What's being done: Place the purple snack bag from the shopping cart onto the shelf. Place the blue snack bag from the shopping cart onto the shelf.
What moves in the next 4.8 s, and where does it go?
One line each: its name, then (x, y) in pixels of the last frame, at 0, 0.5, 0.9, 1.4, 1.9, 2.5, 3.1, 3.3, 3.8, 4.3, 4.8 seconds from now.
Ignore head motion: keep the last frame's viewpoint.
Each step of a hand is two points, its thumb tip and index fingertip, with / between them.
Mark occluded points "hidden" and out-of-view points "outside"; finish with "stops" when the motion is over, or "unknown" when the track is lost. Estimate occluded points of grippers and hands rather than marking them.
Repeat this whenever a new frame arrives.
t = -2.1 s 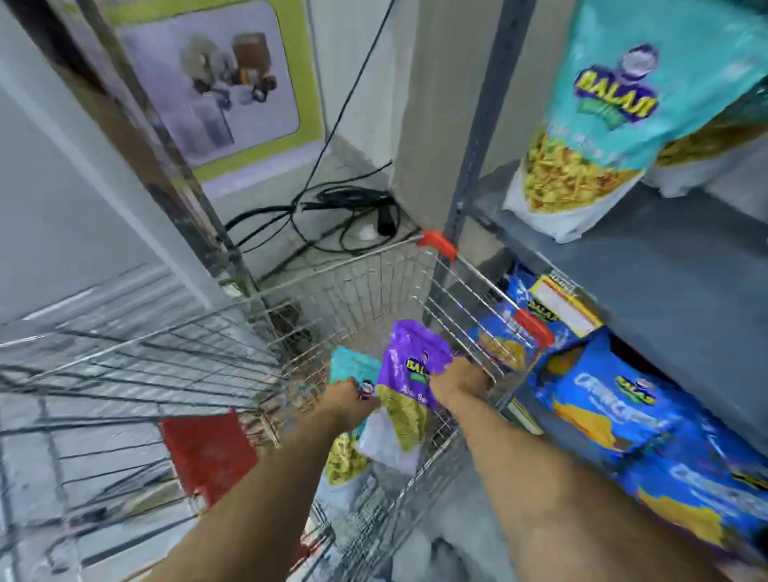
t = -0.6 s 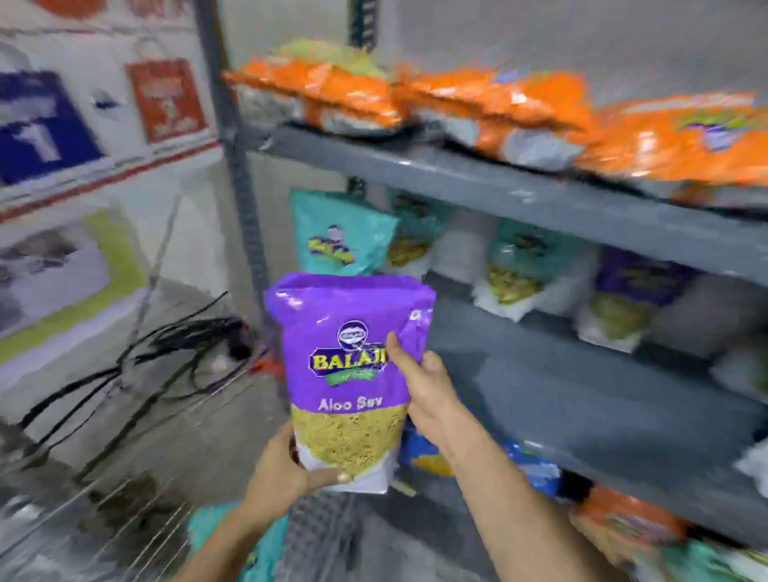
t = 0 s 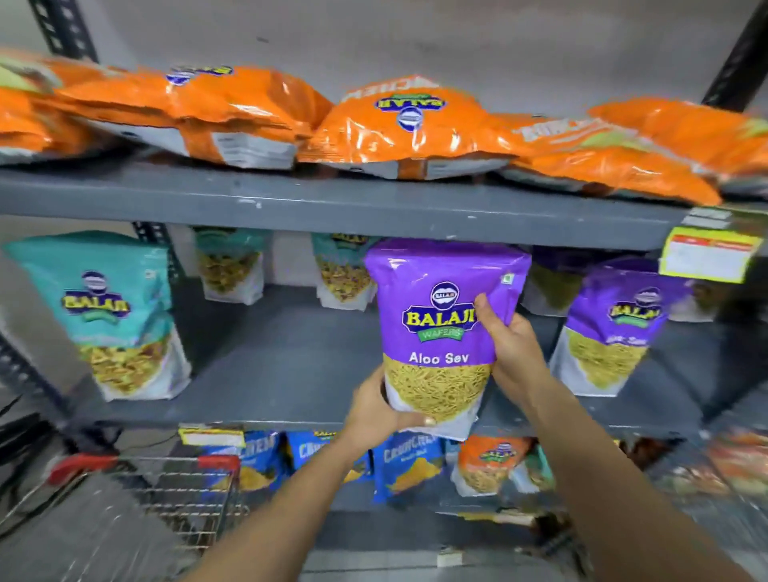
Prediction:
purple Balaji Aloo Sev bag: (442, 336) (487, 318) (482, 312) (465, 314) stops
teal Balaji Khatta Mitha bag: outside outside outside outside outside outside outside outside (162, 406) (284, 309) (284, 315)
left hand: (431, 425)/(413, 375) (470, 386)/(446, 345) (472, 376)/(444, 343) (336, 406)/(339, 392) outside outside outside outside (183, 501)/(161, 445) (289, 380)/(278, 348) (233, 266)/(252, 270)
right hand: (474, 303)/(461, 303) (517, 283)/(508, 288) (509, 288)/(504, 294) (416, 352)/(434, 348) outside outside outside outside (167, 387)/(191, 360) (283, 301)/(296, 288) (323, 245)/(322, 245)

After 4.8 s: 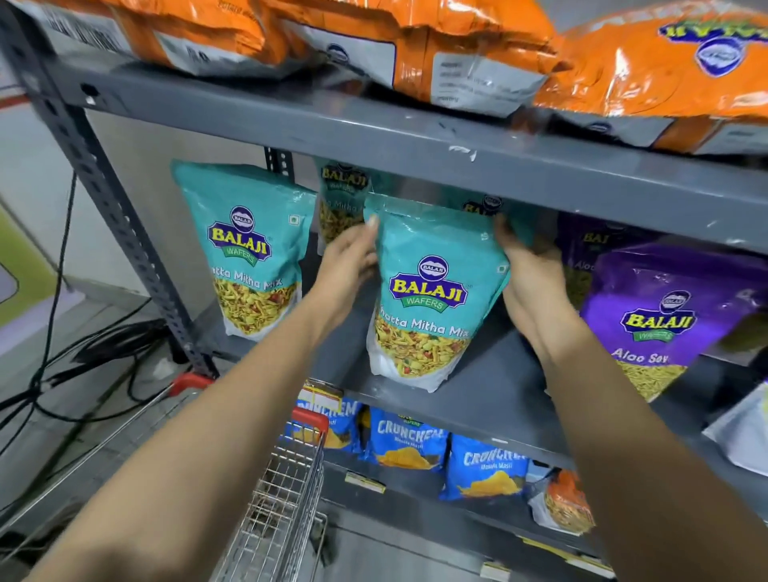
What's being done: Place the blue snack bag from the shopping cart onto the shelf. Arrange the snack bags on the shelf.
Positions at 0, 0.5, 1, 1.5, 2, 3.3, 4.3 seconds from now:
purple Balaji Aloo Sev bag: (656, 328) (656, 328) (656, 328) (656, 328) (656, 328) (635, 347) (642, 352)
teal Balaji Khatta Mitha bag: (245, 250) (245, 250) (245, 250) (251, 254) (248, 257) (338, 292) (338, 292)
left hand: (379, 227)/(391, 235) (404, 356)/(394, 323) (268, 356)/(240, 354) (270, 342)/(231, 298) (269, 321)/(230, 275) (590, 407)/(574, 368) (604, 394)/(570, 366)
right hand: (489, 220)/(491, 220) (425, 369)/(440, 334) (349, 385)/(362, 370) (256, 310)/(281, 292) (279, 225)/(285, 229) (609, 406)/(640, 389) (690, 428)/(699, 411)

